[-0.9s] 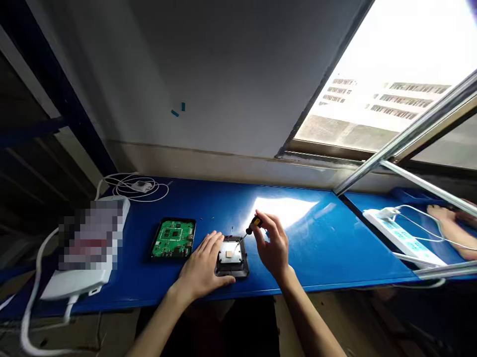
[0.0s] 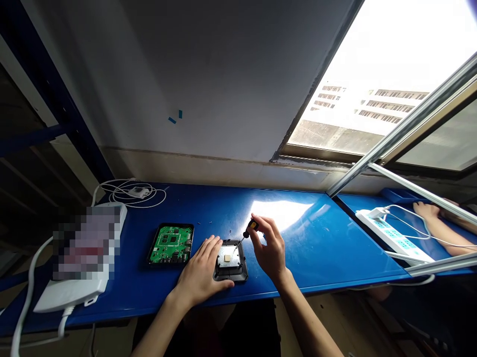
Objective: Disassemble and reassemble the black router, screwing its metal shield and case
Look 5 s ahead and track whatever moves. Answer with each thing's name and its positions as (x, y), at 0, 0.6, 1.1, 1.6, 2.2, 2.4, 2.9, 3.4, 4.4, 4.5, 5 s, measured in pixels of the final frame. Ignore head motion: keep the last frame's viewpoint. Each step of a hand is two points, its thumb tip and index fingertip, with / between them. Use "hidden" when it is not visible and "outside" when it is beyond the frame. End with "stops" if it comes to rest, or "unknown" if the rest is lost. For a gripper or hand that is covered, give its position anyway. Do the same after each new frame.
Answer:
right hand: (252, 228)/(251, 215) (252, 228)/(252, 214) (250, 228)/(249, 217) (245, 225)/(243, 215) (252, 223)/(250, 214) (247, 226)/(245, 216) (245, 226)/(243, 215) stops

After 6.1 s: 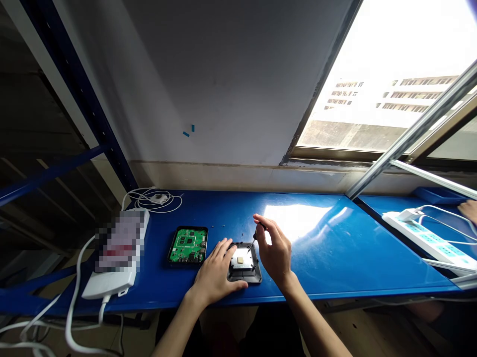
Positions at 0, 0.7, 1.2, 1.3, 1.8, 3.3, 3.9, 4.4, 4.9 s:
right hand: (260, 227)/(253, 216) (258, 226)/(254, 219) (259, 226)/(254, 218) (264, 227)/(255, 216) (260, 227)/(256, 217) (264, 228)/(255, 217) (257, 228)/(253, 219) (261, 227)/(256, 216) (269, 227)/(270, 215)

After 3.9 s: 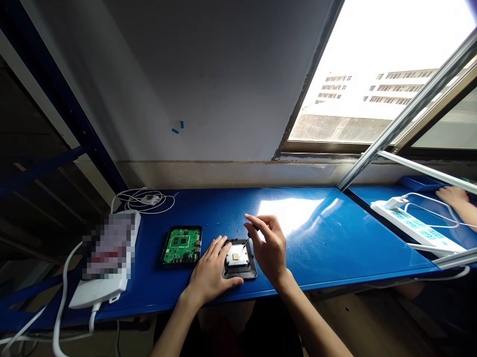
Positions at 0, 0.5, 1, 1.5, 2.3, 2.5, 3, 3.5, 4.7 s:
black and yellow screwdriver: (251, 231) (252, 230) (258, 226) (251, 224) (265, 234) (264, 235) (262, 237) stops
left hand: (241, 280)/(232, 244) (241, 281)/(232, 244) (242, 281)/(231, 243) (242, 274)/(232, 238) (234, 268)/(229, 246) stops
right hand: (250, 224)/(246, 215) (255, 224)/(249, 212) (262, 223)/(263, 210) (259, 220)/(260, 212) (262, 236)/(264, 224) (261, 236)/(262, 224) (260, 238)/(260, 225) (259, 239)/(255, 227) (259, 239)/(251, 229)

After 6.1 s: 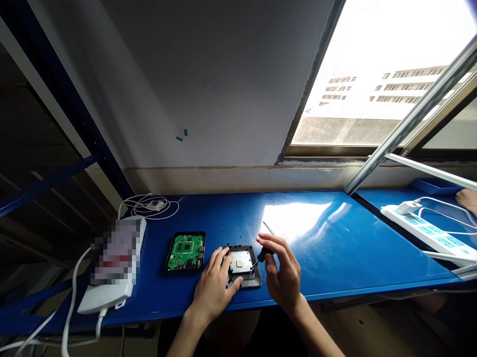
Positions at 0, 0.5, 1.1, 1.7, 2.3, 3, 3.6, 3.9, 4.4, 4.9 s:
black and yellow screwdriver: (263, 254) (261, 253) (262, 249) (260, 249) (263, 250) (266, 247) (268, 246) (269, 233) (265, 235) (273, 243)
right hand: (268, 252)/(258, 243) (261, 249)/(256, 242) (263, 246)/(254, 234) (259, 246)/(253, 233) (266, 248)/(259, 233) (264, 248)/(259, 234) (269, 247)/(268, 231) (272, 235)/(276, 221) (268, 235)/(271, 224) (271, 244)/(270, 230)

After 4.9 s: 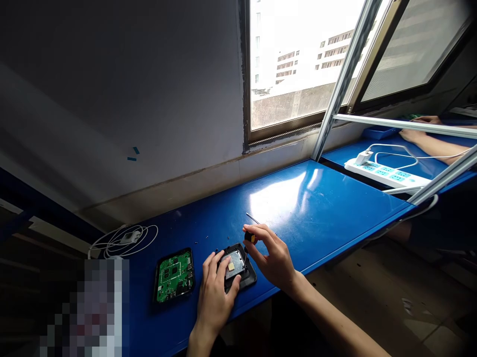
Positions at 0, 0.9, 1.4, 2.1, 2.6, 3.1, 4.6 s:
right hand: (249, 240)/(242, 227) (247, 240)/(241, 228) (247, 241)/(241, 229) (249, 242)/(242, 229) (246, 244)/(238, 233) (244, 245)/(238, 235) (260, 230)/(258, 218)

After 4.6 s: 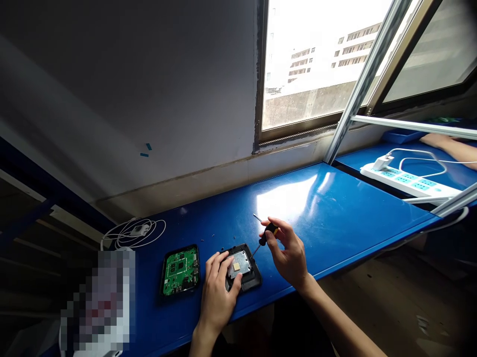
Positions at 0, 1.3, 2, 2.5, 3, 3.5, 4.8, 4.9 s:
black and yellow screwdriver: (265, 238) (246, 232) (228, 244) (226, 248) (224, 246) (222, 246) (224, 253) (224, 254)
left hand: (236, 271)/(235, 258) (231, 278)/(231, 265) (230, 279)/(229, 271) (230, 279)/(228, 268) (231, 279)/(228, 268) (231, 279)/(228, 269) (238, 285)/(230, 266) (238, 285)/(231, 266)
right hand: (268, 233)/(267, 220) (247, 228)/(246, 212) (228, 246)/(221, 231) (226, 248)/(218, 235) (225, 246)/(214, 234) (220, 244)/(214, 237) (224, 246)/(211, 243) (227, 245)/(212, 244)

